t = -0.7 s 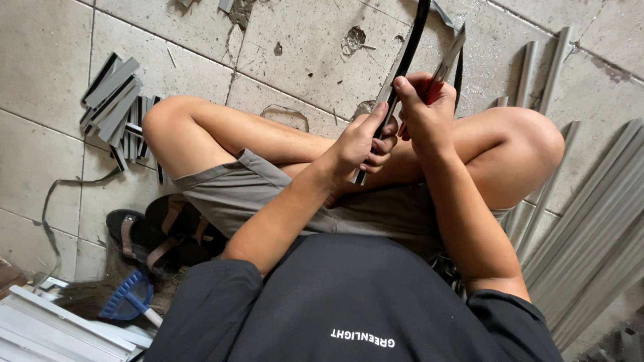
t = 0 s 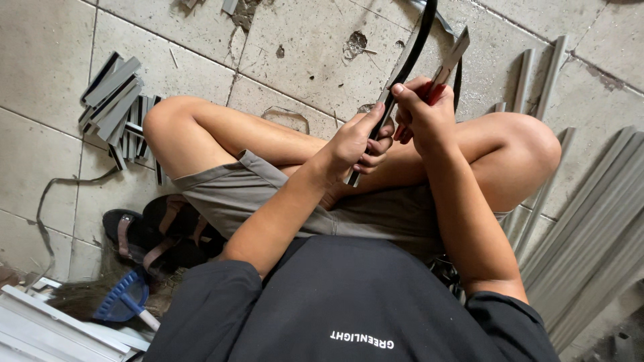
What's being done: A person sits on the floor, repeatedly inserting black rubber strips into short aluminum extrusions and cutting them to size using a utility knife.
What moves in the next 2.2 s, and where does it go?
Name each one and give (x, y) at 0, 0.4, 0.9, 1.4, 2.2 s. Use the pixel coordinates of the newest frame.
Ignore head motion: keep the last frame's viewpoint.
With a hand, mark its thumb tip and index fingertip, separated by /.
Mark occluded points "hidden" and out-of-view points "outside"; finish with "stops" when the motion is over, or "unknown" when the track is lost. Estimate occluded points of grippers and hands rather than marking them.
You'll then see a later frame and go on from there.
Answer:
red utility knife: (443, 76) (437, 77) (431, 86) (382, 127) (384, 134)
short aluminum extrusion: (373, 131) (370, 133) (363, 136) (344, 127) (342, 140)
long black rubber strip: (421, 35) (421, 38) (421, 30) (410, 43) (384, 70)
left hand: (382, 100)/(385, 132) (380, 100)/(383, 132) (375, 104)/(380, 125) (352, 118)/(352, 137) (349, 132)/(361, 140)
right hand: (396, 86)/(400, 95) (393, 91)/(398, 101) (387, 93)/(390, 99) (385, 124)/(372, 130) (373, 143)/(385, 143)

